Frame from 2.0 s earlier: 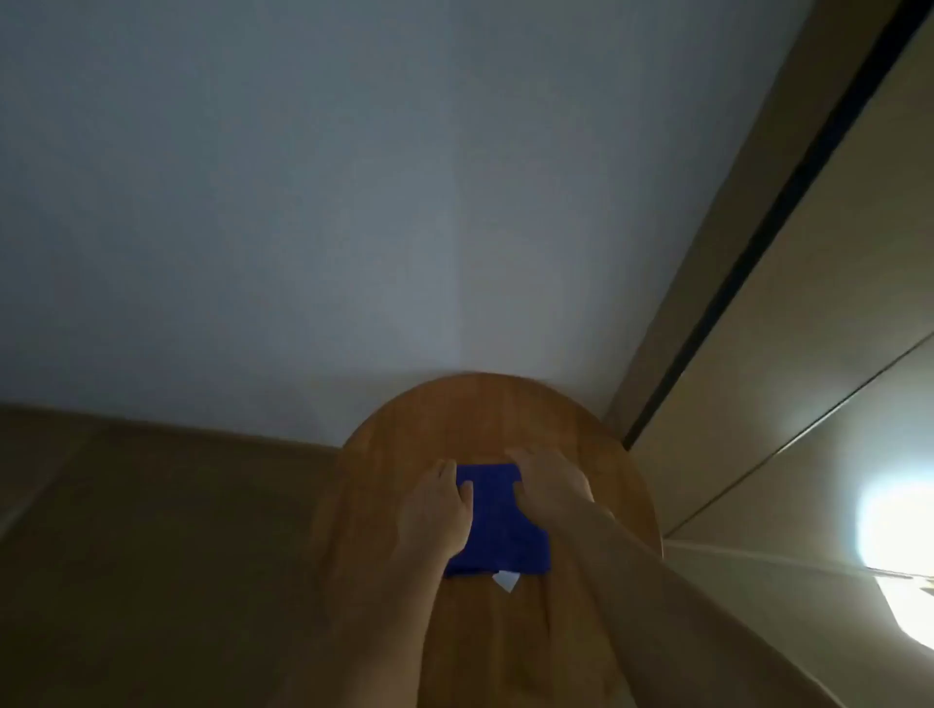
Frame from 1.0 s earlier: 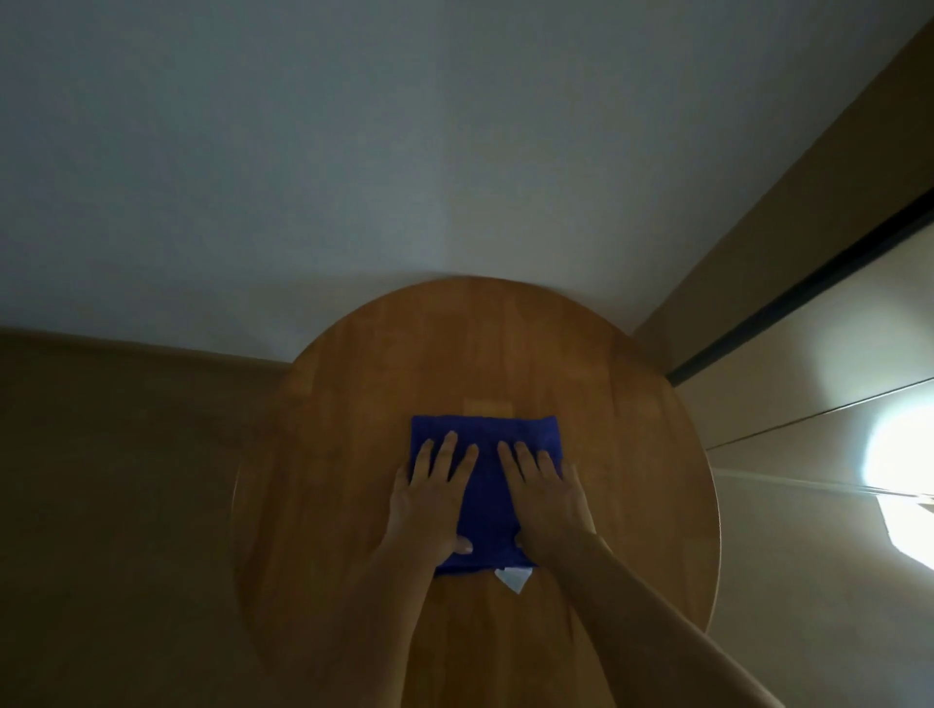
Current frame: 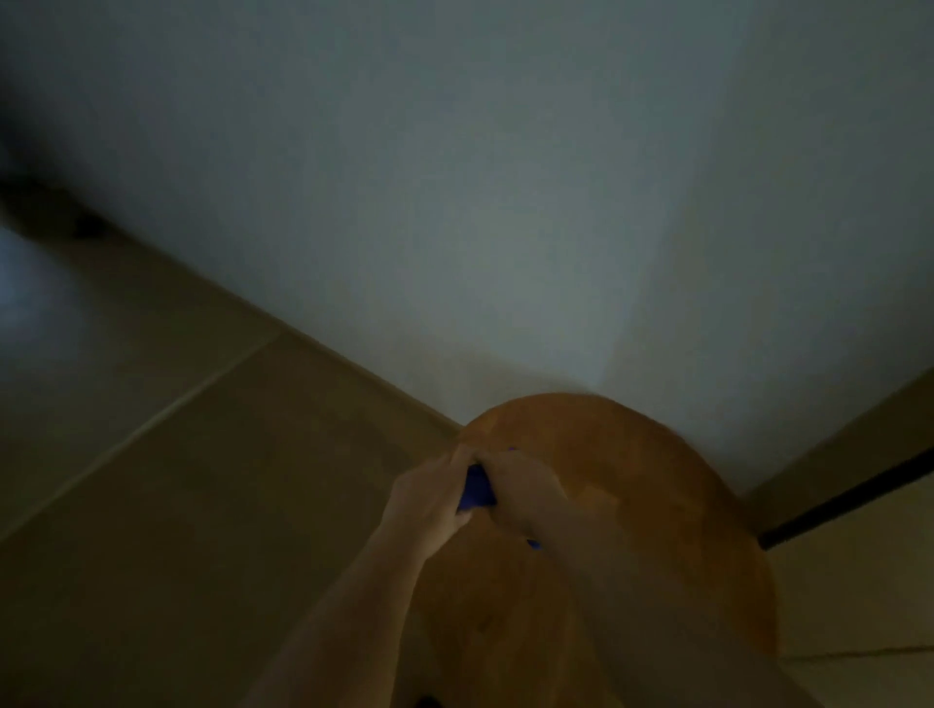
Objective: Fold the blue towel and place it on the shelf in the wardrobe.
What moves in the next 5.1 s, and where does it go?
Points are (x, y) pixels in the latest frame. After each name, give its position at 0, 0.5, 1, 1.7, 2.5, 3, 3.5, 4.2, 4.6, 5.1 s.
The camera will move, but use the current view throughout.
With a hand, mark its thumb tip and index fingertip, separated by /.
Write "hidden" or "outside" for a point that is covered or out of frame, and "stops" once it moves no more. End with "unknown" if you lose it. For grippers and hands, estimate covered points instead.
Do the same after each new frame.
blue towel: (479, 491) (214, 462) (15, 411) outside outside outside outside outside outside outside
left hand: (478, 502)/(474, 459) (205, 478)/(187, 444) (0, 419)/outside outside outside outside outside outside outside outside
right hand: (489, 491)/(470, 460) (217, 453)/(217, 444) (9, 399)/(7, 389) outside outside outside outside outside outside outside

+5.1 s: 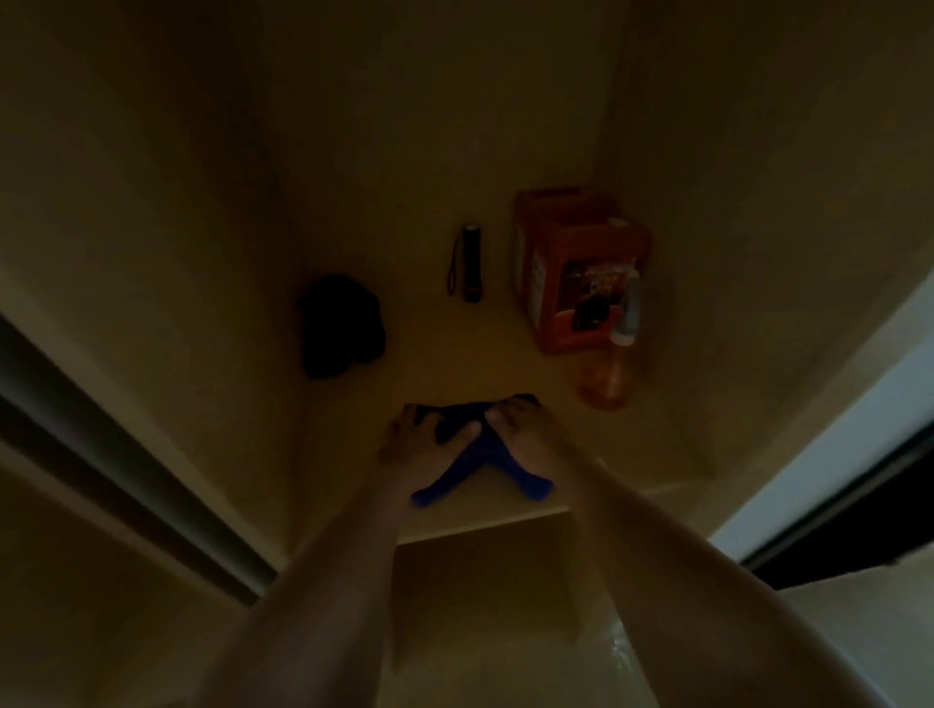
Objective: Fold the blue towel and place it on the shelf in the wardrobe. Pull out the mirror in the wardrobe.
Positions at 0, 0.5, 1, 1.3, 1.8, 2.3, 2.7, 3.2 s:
blue towel: (479, 442) (468, 444) (453, 466) (450, 479) (365, 658) stops
framed full-length mirror: (102, 489) (102, 489) (102, 489) (102, 489) (102, 489) outside (45, 262) outside
left hand: (474, 420)/(434, 408) (437, 418)/(389, 414) (430, 466)/(400, 425) (415, 486)/(397, 447) (298, 668)/(301, 639) outside/(53, 623) outside/(28, 587) outside
right hand: (495, 421)/(499, 399) (524, 423)/(545, 412) (504, 468)/(506, 420) (487, 504)/(490, 451) (395, 652)/(377, 591) (134, 629)/(155, 581) (96, 542)/(139, 460) (24, 633)/(112, 573)

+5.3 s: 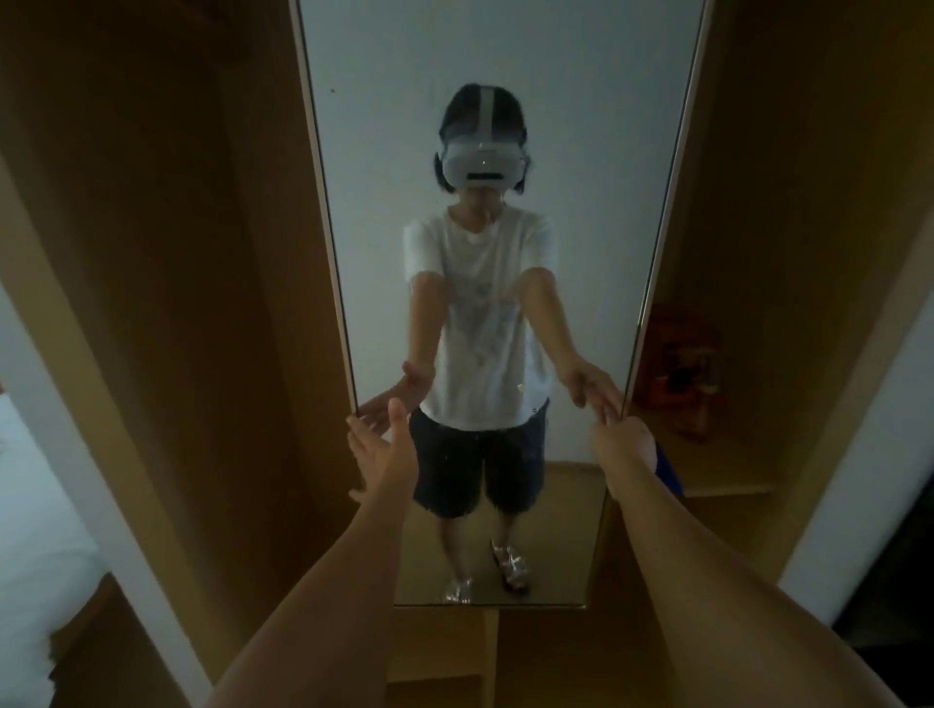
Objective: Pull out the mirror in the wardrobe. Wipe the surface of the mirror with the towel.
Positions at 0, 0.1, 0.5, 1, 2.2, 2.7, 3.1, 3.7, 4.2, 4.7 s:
blue towel: (665, 470) (665, 470) (665, 470) (665, 470) (649, 441) (639, 443) (701, 434) (777, 488) (722, 591) (583, 609)
framed full-length mirror: (493, 292) (489, 291) (484, 285) (481, 290) (514, 324) stops
left hand: (392, 399)/(352, 415) (388, 392)/(354, 406) (392, 387)/(358, 395) (405, 422)/(381, 417) (633, 450)/(601, 432) (621, 447)/(588, 443) (637, 414)/(630, 451) (712, 471)/(712, 493) (657, 555)/(635, 568) (531, 552)/(497, 566)

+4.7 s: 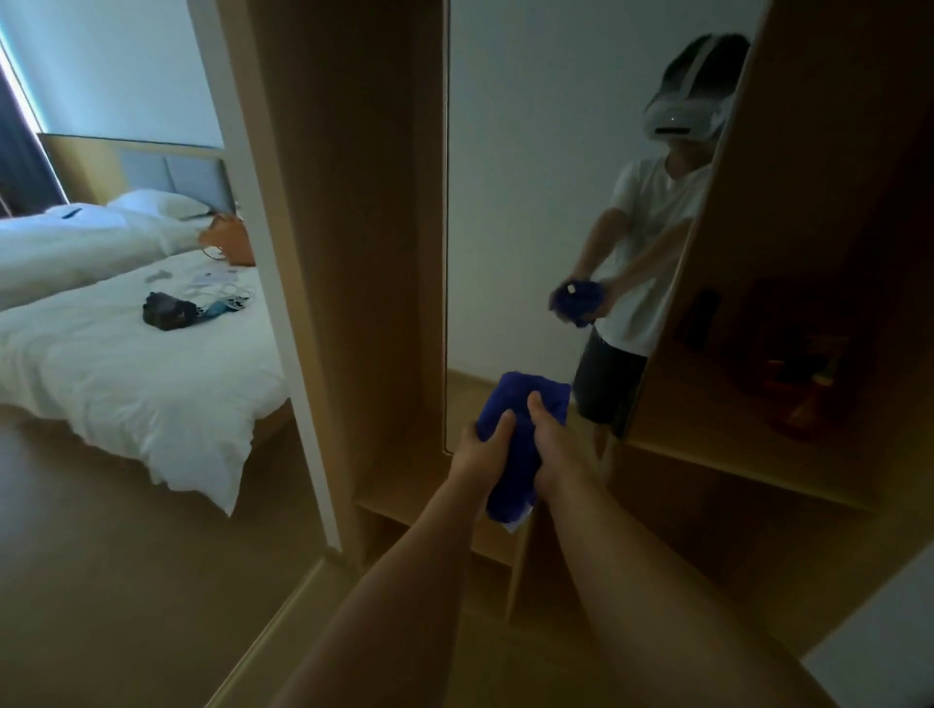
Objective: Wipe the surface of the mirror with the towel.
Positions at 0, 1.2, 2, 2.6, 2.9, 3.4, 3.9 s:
blue towel: (518, 442) (492, 87) outside outside outside outside outside
framed full-length mirror: (572, 219) (572, 219) (637, 102) (646, 80) (647, 84) (626, 94) (639, 92)
left hand: (512, 412)/(494, 425) (481, 40)/(493, 47) outside outside outside outside outside
right hand: (525, 390)/(521, 415) (510, 39)/(521, 27) outside outside outside outside outside

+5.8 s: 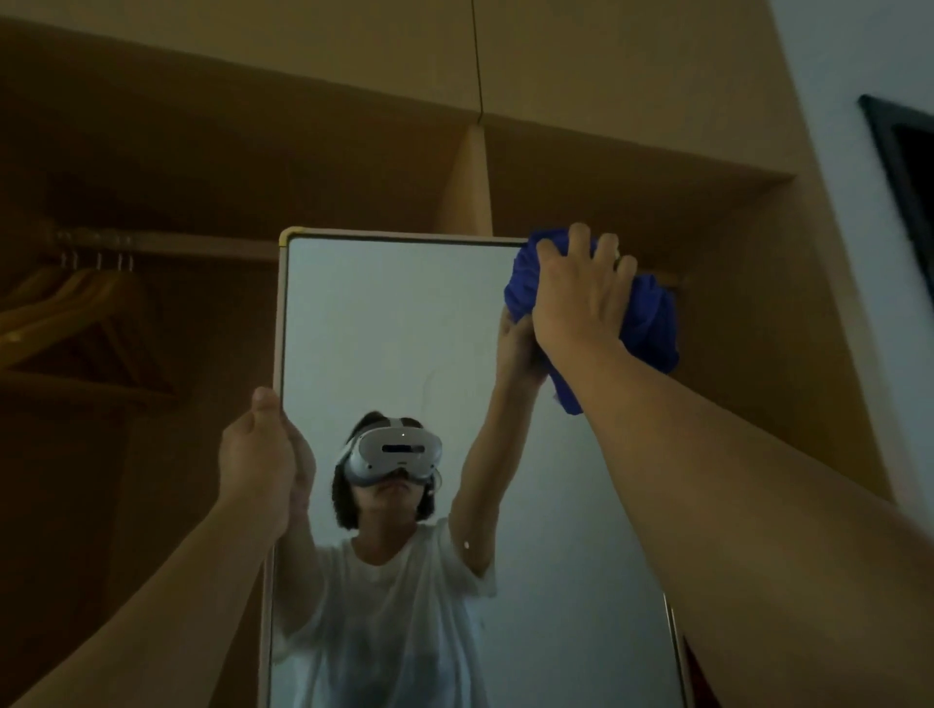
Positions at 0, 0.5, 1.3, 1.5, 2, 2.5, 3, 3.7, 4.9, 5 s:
blue towel: (591, 314) (622, 318) (514, 365) (439, 395) (446, 327) (381, 412) (403, 517) (458, 501) (568, 401) (589, 389)
framed full-length mirror: hidden (468, 504) (456, 513) (461, 515) (471, 513) (484, 529) (488, 543) (489, 562) (469, 563) (467, 562)
right hand: (547, 281)/(552, 244) (584, 283)/(593, 245) (461, 367)/(483, 293) (378, 409)/(395, 318) (382, 342)/(394, 261) (317, 445)/(284, 387) (333, 564)/(306, 523) (408, 562)/(381, 498) (530, 411)/(522, 346) (550, 395)/(547, 328)

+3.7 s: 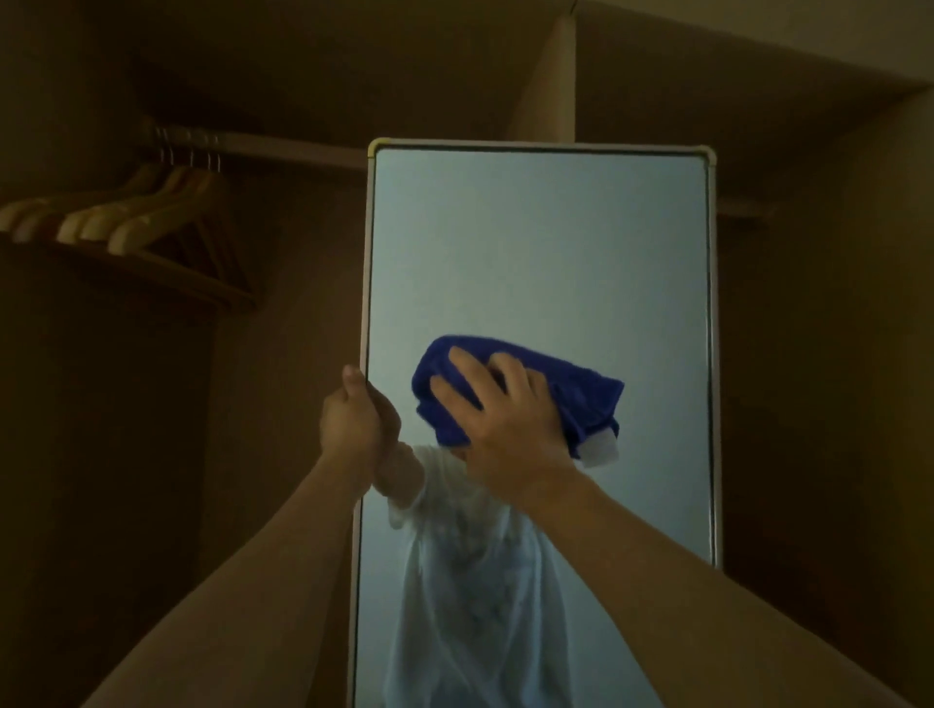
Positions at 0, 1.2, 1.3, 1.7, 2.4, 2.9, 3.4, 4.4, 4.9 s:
blue towel: (517, 397) (631, 314) (654, 304) (676, 374) (612, 422) (510, 502) (487, 420) (460, 623) (515, 528)
framed full-length mirror: (537, 455) (518, 455) (517, 454) (512, 462) (512, 475) (523, 492) (527, 498) (538, 499) (529, 507)
left hand: (342, 366)/(358, 390) (336, 365)/(349, 389) (336, 366)/(349, 390) (334, 364)/(357, 390) (341, 379)/(366, 432) (342, 406)/(366, 464) (335, 491)/(354, 518) (344, 499)/(376, 531) (345, 493)/(362, 527)
right hand: (469, 444)/(449, 388) (592, 322)/(592, 257) (613, 308)/(619, 240) (635, 367)/(666, 303) (572, 426)/(600, 360) (459, 533)/(464, 464) (451, 438)/(436, 377) (420, 696)/(380, 652) (486, 558)/(462, 510)

